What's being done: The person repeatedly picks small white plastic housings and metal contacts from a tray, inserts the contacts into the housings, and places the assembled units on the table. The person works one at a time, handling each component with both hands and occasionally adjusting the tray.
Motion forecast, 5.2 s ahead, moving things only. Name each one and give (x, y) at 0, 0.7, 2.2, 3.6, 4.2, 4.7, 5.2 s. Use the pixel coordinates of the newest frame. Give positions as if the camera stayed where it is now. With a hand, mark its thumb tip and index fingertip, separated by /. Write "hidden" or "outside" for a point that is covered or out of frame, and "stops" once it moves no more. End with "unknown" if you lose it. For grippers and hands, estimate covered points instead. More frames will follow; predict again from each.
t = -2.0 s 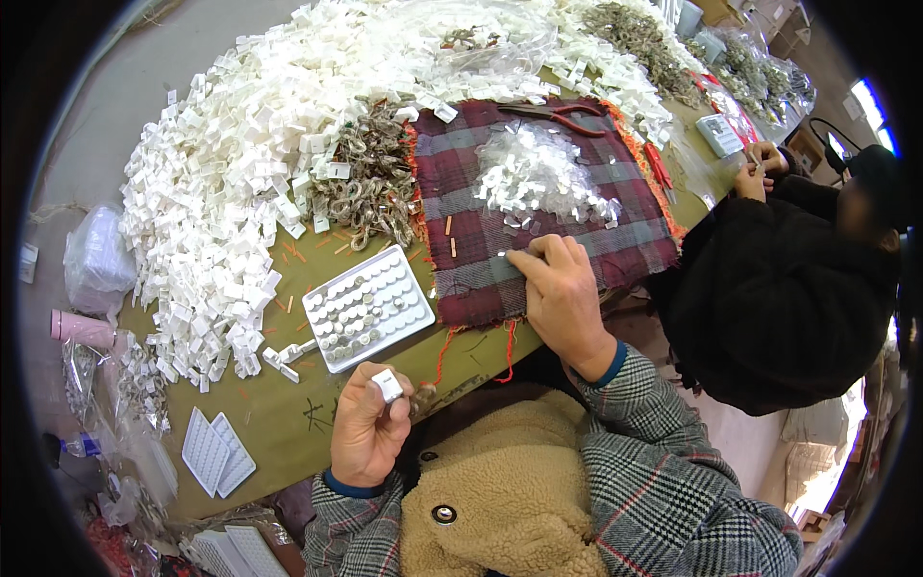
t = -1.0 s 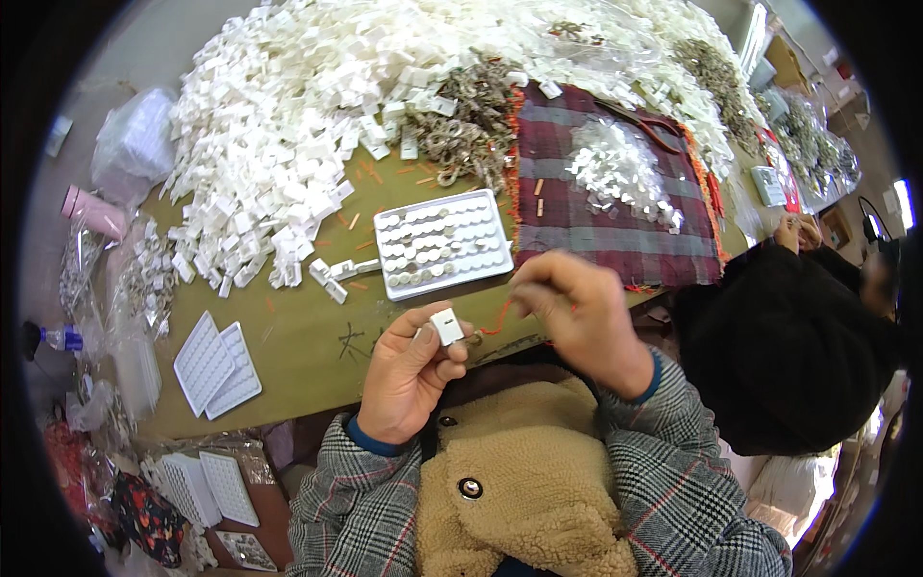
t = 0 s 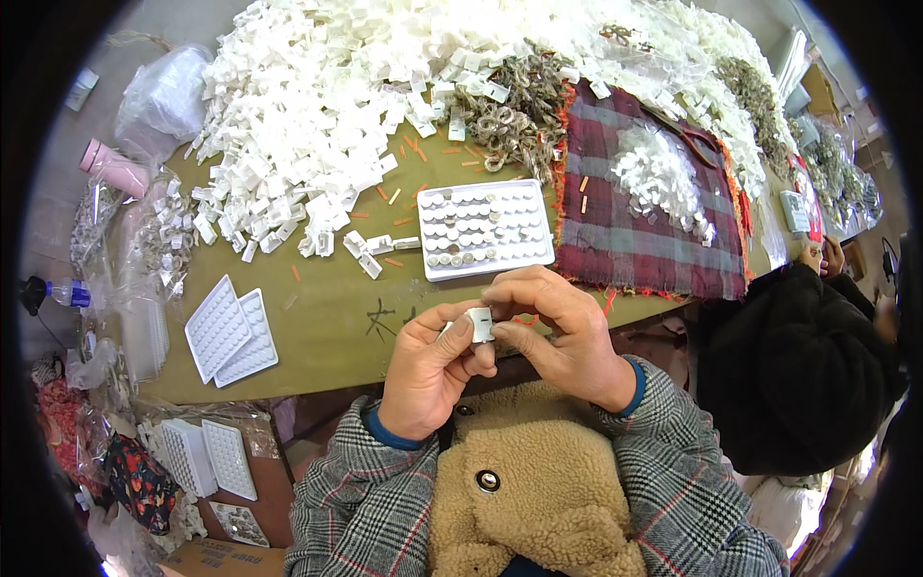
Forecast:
white plastic battery housing: (480, 325) (417, 343) hidden (435, 378) (430, 367) (426, 358) (431, 348)
white plastic battery housing: (391, 244) (396, 257) (454, 315) (468, 381) (465, 379) (453, 336) (454, 325)
coiled LED wire with contact board: hidden hidden hidden (470, 333) (492, 337) (470, 357) (473, 337)
left hand: (455, 319)/(479, 307) (411, 327)/(429, 315) (446, 335)/(471, 315) (455, 393)/(473, 378) (448, 393)/(484, 372) (450, 358)/(461, 332) (449, 345)/(458, 323)
right hand: (505, 331)/(507, 314) (429, 251)/(418, 235) (472, 133)/(473, 137) (493, 395)/(505, 413) (499, 346)/(485, 327) (480, 377)/(484, 367) (479, 343)/(476, 326)

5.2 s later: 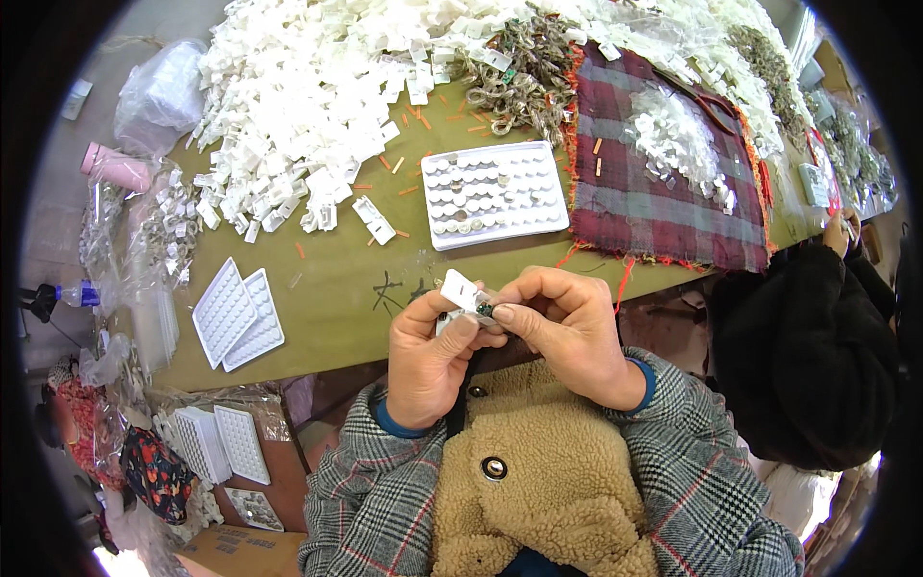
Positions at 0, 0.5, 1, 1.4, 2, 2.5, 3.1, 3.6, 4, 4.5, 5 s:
white plastic battery housing: (444, 320) (426, 327) (431, 325) (435, 323) (440, 320) hidden hidden hidden (433, 312) (427, 308) (427, 307)
white plastic battery housing: (466, 294) (444, 292) (452, 321) (458, 300) (472, 292) (448, 275) (456, 269) (461, 269) (454, 270) (454, 287) (448, 265)
coiled LED wire with contact board: (487, 307) (459, 307) (486, 323) (493, 325) (501, 327) (483, 296) (491, 288) (494, 306) (493, 308) (490, 310) (479, 306)
left hand: (462, 316)/(472, 293) (463, 317)/(460, 292) (477, 330)/(457, 313) (454, 317)/(474, 288) (461, 308)/(474, 286) (436, 290)/(456, 262) (444, 287)/(461, 267) (448, 292)/(469, 277) (460, 298)/(472, 282) (456, 300)/(468, 281) (450, 297)/(462, 276)
right hand: (494, 313)/(490, 295) (497, 324)/(470, 299) (507, 328)/(512, 315) (501, 331)/(498, 315) (518, 258)/(520, 247) (531, 247)/(519, 224) (527, 235)/(514, 217) (487, 301)/(469, 278) (494, 315)/(470, 281) (520, 219)/(505, 195) (472, 283)/(461, 263)

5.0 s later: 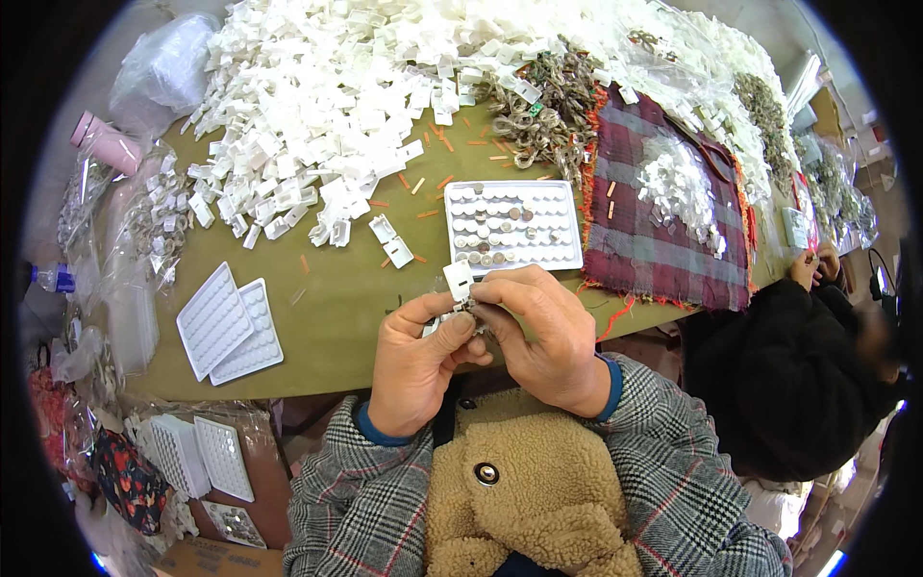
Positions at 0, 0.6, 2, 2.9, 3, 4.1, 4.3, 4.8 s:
white plastic battery housing: (431, 326) hidden hidden (493, 336) (486, 343) (462, 335) hidden hidden
white plastic battery housing: (460, 286) (430, 277) (501, 314) (513, 304) (507, 314) (498, 321) (502, 326) (335, 270)
coiled LED wire with contact board: (487, 329) (475, 323) hidden (532, 333) (527, 331) hidden hidden hidden
left hand: (457, 318)/(469, 297) (439, 308)/(451, 290) (476, 294)/(504, 310) (486, 298)/(511, 285) (483, 305)/(508, 289) (464, 328)/(481, 313) (471, 337)/(482, 321) (304, 255)/(329, 228)
right hand: (484, 307)/(481, 288) (489, 330)/(465, 292) (512, 348)/(526, 320) (609, 263)/(608, 251) (592, 282)/(590, 272) (524, 321)/(527, 304) (524, 324)/(525, 316) (558, 304)/(559, 296)

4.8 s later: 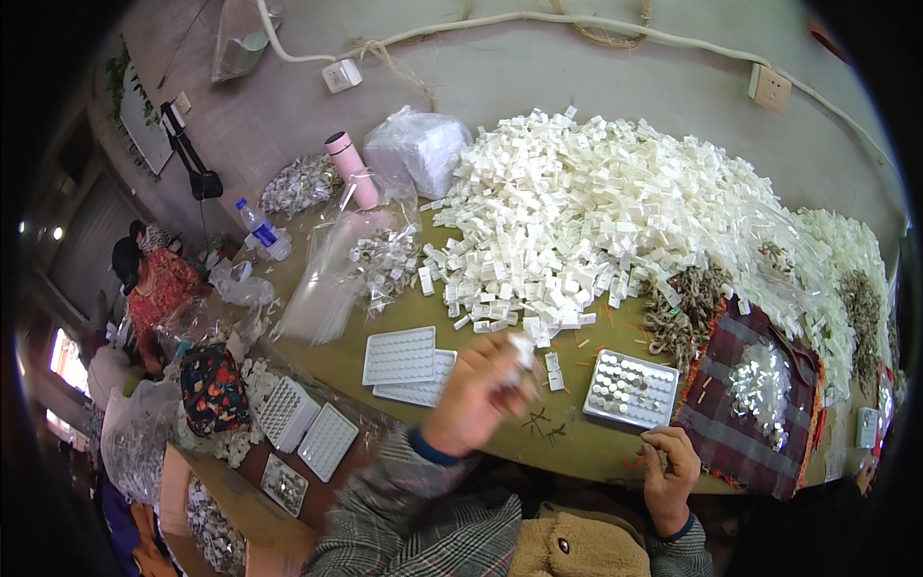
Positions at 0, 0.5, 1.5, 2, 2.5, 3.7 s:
white plastic battery housing: hidden hidden (588, 418) (586, 419) (585, 403) (568, 356)
coiled LED wire with contact board: hidden hidden hidden hidden (690, 298) (584, 348)
left hand: (509, 333)/(525, 326) (477, 299)/(472, 293) (595, 419)/(599, 409) (587, 433)/(602, 413) (587, 416)/(591, 406) (578, 371)/(581, 357)
right hand: (642, 440)/(645, 434) (635, 452)/(637, 445) (592, 436)/(583, 443) (687, 327)/(696, 334) (700, 301)/(701, 295) (580, 347)/(583, 338)

